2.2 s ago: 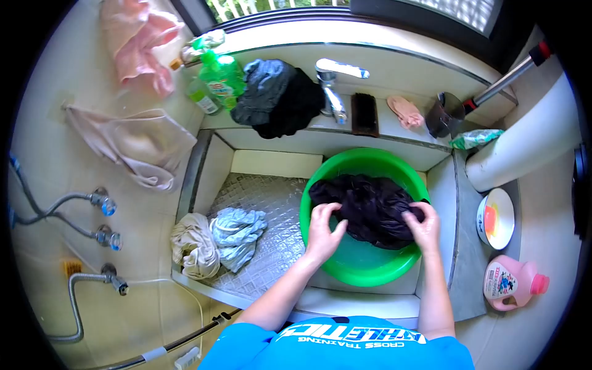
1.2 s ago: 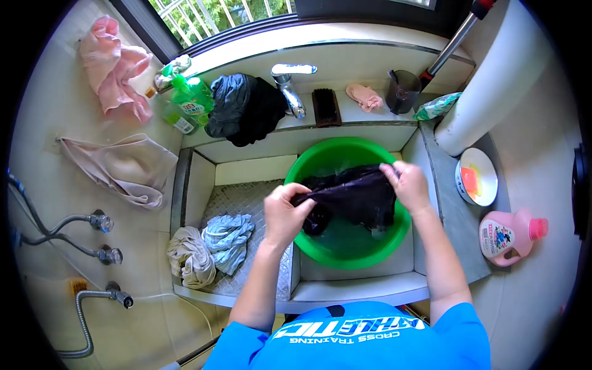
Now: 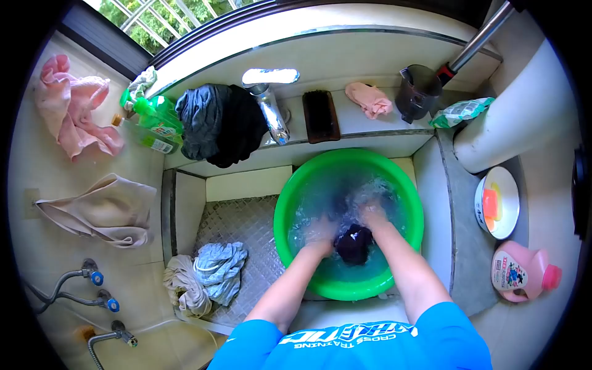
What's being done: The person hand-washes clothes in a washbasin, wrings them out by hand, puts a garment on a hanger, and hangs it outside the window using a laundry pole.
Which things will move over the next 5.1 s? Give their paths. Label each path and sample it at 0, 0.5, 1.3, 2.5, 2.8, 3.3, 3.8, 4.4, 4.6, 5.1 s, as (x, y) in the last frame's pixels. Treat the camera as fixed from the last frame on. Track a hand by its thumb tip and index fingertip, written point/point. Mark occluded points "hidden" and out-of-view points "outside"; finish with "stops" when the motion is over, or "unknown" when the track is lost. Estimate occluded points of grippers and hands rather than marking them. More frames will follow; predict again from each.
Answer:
dark purple garment: (352, 236) (324, 258) (319, 274) (372, 265) (350, 231) (352, 237) (387, 301) (342, 230) (346, 222) (338, 241)
left hand: (328, 238)/(331, 220) (312, 251)/(318, 236) (303, 276)/(304, 244) (349, 285)/(343, 276) (350, 273)/(346, 238) (334, 257)/(330, 249) (322, 313)/(315, 304) (343, 251)/(341, 224) (335, 239)/(339, 216) (306, 222)/(340, 218)
right hand: (358, 219)/(356, 198) (332, 279)/(337, 220) (330, 280)/(332, 258) (391, 240)/(389, 217) (364, 254)/(369, 226) (381, 224)/(382, 219) (450, 223)/(463, 187) (363, 243)/(360, 214) (361, 228)/(357, 202) (342, 245)/(338, 220)

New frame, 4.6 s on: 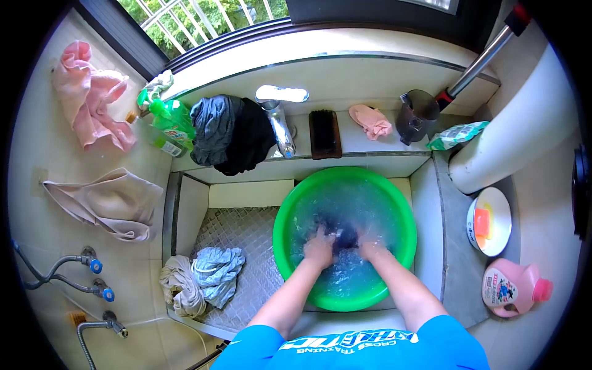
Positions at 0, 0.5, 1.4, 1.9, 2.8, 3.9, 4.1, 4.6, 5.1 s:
dark purple garment: (342, 237) (333, 252) (224, 299) (232, 286) (241, 278) (235, 280) stops
green plastic basin: (344, 238) (344, 238) (344, 238) (344, 238) (345, 238) (355, 254) (376, 266) (356, 281) (342, 289)
left hand: (331, 253)/(336, 231) (305, 233)/(337, 231) (223, 308)/(197, 285) (246, 299)/(220, 277) (243, 282)/(222, 273) (241, 281)/(222, 276) stops
right hand: (357, 243)/(354, 218) (337, 256)/(335, 232) (242, 301)/(238, 263) (228, 285)/(231, 268) (377, 247)/(386, 231) (416, 255)/(416, 254) (429, 259)/(429, 251) (371, 308)/(377, 308) (344, 317)/(354, 318)

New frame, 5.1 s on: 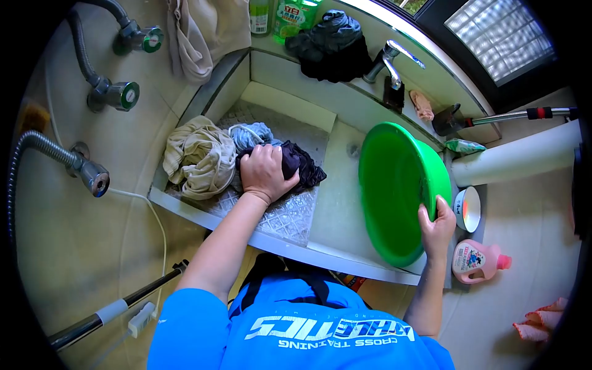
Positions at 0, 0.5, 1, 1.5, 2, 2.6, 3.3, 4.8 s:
green plastic basin: (404, 194) (422, 185) (367, 177) (375, 189) stops
left hand: (295, 168)/(278, 157) (296, 169)/(280, 157) (296, 169)/(280, 155) (295, 170)/(279, 149) (296, 168)/(282, 150) (306, 170)/(288, 156) (310, 216)/(310, 192) (303, 166)/(283, 147)
right hand: (424, 205)/(430, 207) (468, 214)/(468, 211) (411, 198)/(407, 200) (425, 61)/(416, 63) (423, 71)/(419, 66) (358, 205)/(355, 197) (316, 188)/(311, 183) (338, 173)/(360, 153)

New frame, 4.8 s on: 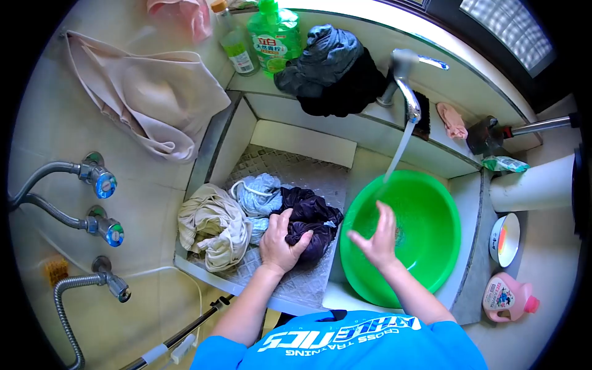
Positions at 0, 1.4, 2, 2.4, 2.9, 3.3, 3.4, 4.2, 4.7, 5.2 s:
dark purple garment: (308, 223) (296, 248) stops
green plastic basin: (401, 239) (395, 213) stops
cream garment: (214, 226) (214, 226) (217, 226) (244, 227) (247, 221) (237, 226) (241, 226) (234, 226) stops
grey-blue garment: (319, 60) (319, 60) (319, 60) (319, 60) (319, 60) (319, 60) (319, 60) (294, 57) (373, 193) (401, 221)
left hand: (311, 234)/(290, 211) (259, 221)/(242, 200) (221, 229)/(207, 215) (234, 243)/(206, 223) (248, 234)/(219, 218) (231, 232)/(201, 210) (235, 231)/(205, 200) (298, 44)/(279, 40) (436, 206)/(425, 182) (344, 285)/(343, 261)
right hand: (353, 230)/(377, 205) (352, 265)/(352, 234) stops

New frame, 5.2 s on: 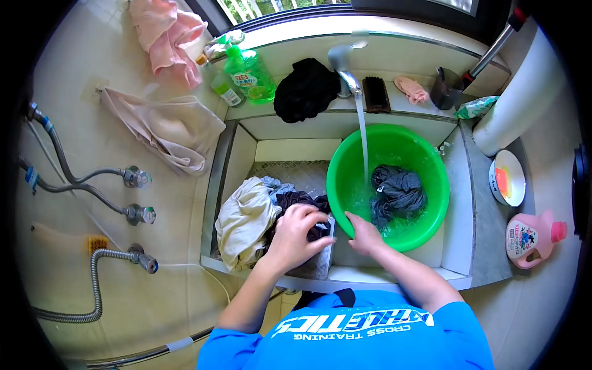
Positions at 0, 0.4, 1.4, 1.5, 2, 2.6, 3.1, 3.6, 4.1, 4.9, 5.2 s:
grey-blue garment: (397, 193) (397, 193) (389, 198) (388, 199) (422, 189) (432, 193) (398, 195) (383, 197) (382, 199) (418, 154) (393, 198)
left hand: (329, 241)/(324, 219) (308, 236)/(299, 222) (369, 214)/(366, 201) (374, 208)/(367, 195) (409, 209)/(403, 188) (377, 155)/(368, 154) (377, 178)/(372, 171) (388, 194)/(381, 177) (378, 179)/(374, 177) (371, 157)/(372, 140) (370, 176)/(362, 189)
right hand: (350, 240)/(349, 212) (351, 239)/(348, 211) (391, 192)/(395, 189) (397, 183)/(395, 186) (442, 154)/(434, 151) (505, 168)/(506, 157) (420, 176)/(421, 171) (390, 183)/(393, 176) (391, 177)/(394, 173) (459, 136)/(458, 134) (397, 177)/(402, 175)

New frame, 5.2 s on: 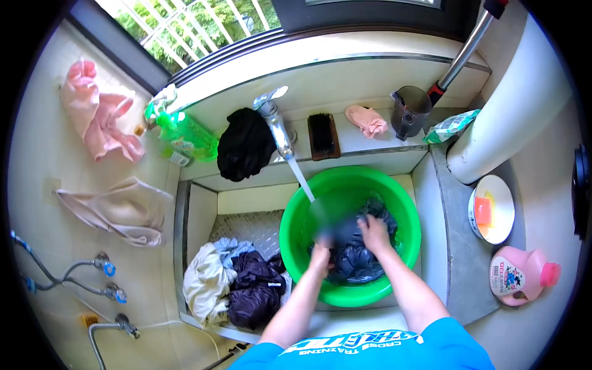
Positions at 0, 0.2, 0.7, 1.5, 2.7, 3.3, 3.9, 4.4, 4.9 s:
grey-blue garment: (356, 245) (354, 246) (348, 242) (363, 249) (355, 241) (337, 244) (351, 242) (352, 238) (341, 250)
left hand: (326, 229)/(323, 237) (326, 231)/(335, 231) (330, 235)/(318, 219) (320, 236)/(334, 237) (318, 230)/(332, 223) (291, 254)/(274, 263) (329, 244)/(319, 225) (333, 239)/(330, 222) (306, 246)/(303, 241)
right hand: (360, 221)/(367, 215) (315, 256)/(321, 243) (354, 217)/(362, 201) (323, 250)/(331, 248) (314, 258)/(313, 250) (374, 220)/(385, 210) (372, 226)/(378, 215) (362, 228)/(359, 216) (374, 257)/(372, 242)

